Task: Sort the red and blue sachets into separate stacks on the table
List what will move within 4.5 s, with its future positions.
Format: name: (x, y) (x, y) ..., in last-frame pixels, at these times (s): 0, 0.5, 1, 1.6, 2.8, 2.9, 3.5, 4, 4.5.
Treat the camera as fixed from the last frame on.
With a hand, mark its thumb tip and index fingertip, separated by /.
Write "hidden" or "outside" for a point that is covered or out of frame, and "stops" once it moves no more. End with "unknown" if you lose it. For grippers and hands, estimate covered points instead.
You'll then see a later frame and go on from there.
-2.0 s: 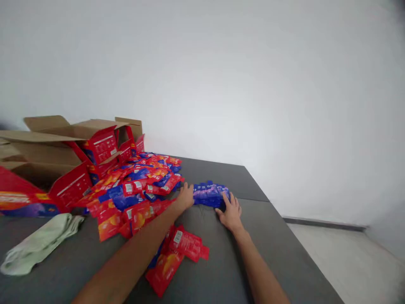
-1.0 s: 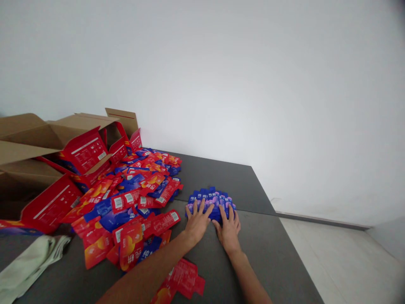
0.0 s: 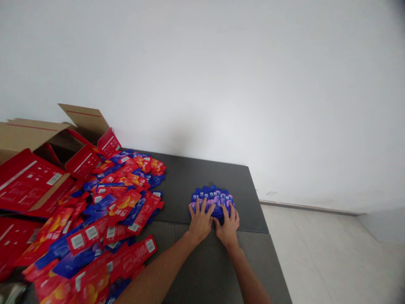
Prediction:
stack of blue sachets: (212, 202) (226, 187) (233, 177) (234, 172) stops
right hand: (219, 217)/(224, 205) (233, 199)/(237, 188) (239, 187)/(244, 178) (240, 180)/(244, 172) (235, 190)/(241, 177) (232, 194)/(237, 182) (189, 236)/(195, 217) (172, 258)/(177, 238) (169, 274)/(172, 254)

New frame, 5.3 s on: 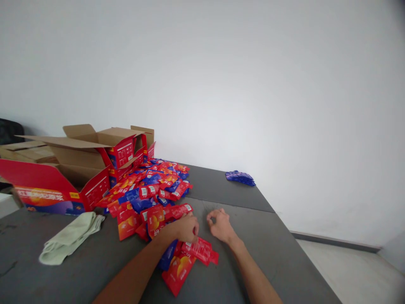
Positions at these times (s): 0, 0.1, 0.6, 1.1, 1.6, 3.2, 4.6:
red sachet: (201, 247) (201, 247) (203, 217) (208, 213) (205, 221) hidden (222, 203)
red sachet: hidden hidden (192, 238) (192, 238) (192, 238) (192, 238) (199, 225)
right hand: (210, 219)/(208, 221) (210, 215)/(207, 218) (211, 211)/(210, 210) (212, 209)/(211, 217) (213, 210)/(210, 210) unknown

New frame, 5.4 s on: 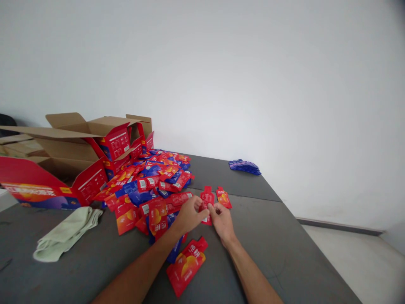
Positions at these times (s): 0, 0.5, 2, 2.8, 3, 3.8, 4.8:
red sachet: (207, 203) (204, 198) (223, 196) (226, 196) stops
red sachet: (180, 200) (180, 200) (186, 198) (206, 206) (206, 205) (202, 209) (210, 193)
left hand: (206, 210)/(203, 204) (203, 201)/(203, 197) (205, 202)/(207, 199) (196, 195)/(196, 188) (196, 192)/(194, 194) (196, 190)/(197, 196) (206, 200)/(205, 193)
right hand: (210, 204)/(211, 213) (216, 210)/(213, 200) (227, 206)/(225, 197) (214, 206)/(215, 211) (217, 205)/(220, 212) (211, 213)/(212, 217) (226, 206)/(225, 197)

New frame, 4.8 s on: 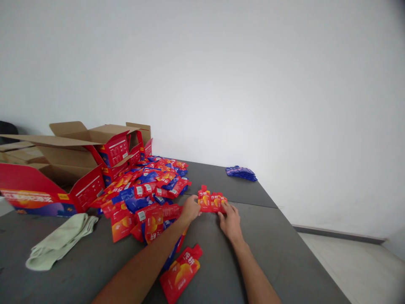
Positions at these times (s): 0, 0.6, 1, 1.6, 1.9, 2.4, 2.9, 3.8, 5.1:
red sachet: (204, 199) (212, 200) stops
red sachet: (171, 212) (171, 212) (171, 212) (171, 212) (177, 210) (192, 213) (198, 227) (201, 207) (208, 199)
left hand: (201, 207)/(201, 199) (210, 210)/(213, 206) (217, 211)/(215, 206) (185, 214)/(186, 208) (182, 211)/(187, 204) (195, 200)/(197, 202) (202, 207)/(199, 214) (205, 220)/(205, 207) (209, 211)/(209, 206)
right hand: (221, 213)/(221, 204) (223, 213)/(219, 206) (225, 212)/(221, 206) (211, 216)/(206, 209) (203, 219)/(197, 214) (202, 212)/(198, 214) (207, 210)/(204, 215) (204, 214)/(200, 209) (220, 213)/(218, 205)

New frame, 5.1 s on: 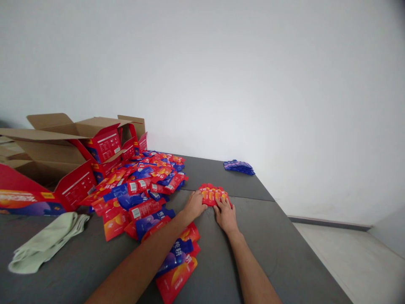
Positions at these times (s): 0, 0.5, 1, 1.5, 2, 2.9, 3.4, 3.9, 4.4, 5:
red sachet: (191, 233) (191, 233) (185, 236) (176, 230) (180, 216) (192, 195) (198, 193) (198, 192) (197, 195) (197, 195)
red sachet: (178, 279) (178, 279) (178, 279) (178, 279) (178, 279) (178, 279) (178, 279) (178, 279) (178, 279) (182, 266)
left hand: (206, 206)/(206, 201) (207, 204)/(208, 200) (192, 233)/(192, 227) (189, 205)/(189, 207) (184, 197)/(185, 201) (193, 199)/(188, 197) (195, 201)/(198, 199) (201, 204)/(202, 199) (200, 231)/(196, 231) (201, 239)/(198, 238)
right hand: (217, 207)/(216, 200) (219, 205)/(218, 198) (199, 216)/(197, 223) (197, 211)/(196, 220) (193, 216)/(191, 222) (213, 207)/(213, 198) (217, 207)/(217, 198) (218, 207)/(217, 199) (213, 207)/(209, 205) (209, 210)/(204, 208)

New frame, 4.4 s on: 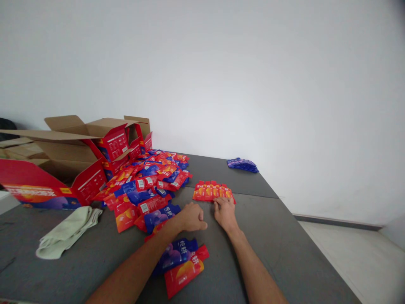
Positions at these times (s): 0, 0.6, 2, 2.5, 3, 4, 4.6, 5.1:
red sachet: (185, 272) (190, 255) hidden (197, 187) (200, 186) (197, 189) stops
red sachet: (180, 179) (180, 179) (180, 179) (180, 179) (180, 179) (181, 182) (204, 192) (199, 205)
right hand: (217, 203)/(213, 201) (213, 206)/(208, 204) (222, 202)/(222, 194) (219, 204)/(219, 196) (222, 203)/(221, 196) (216, 202)/(214, 195) (207, 202)/(207, 208) (204, 213)/(206, 217)

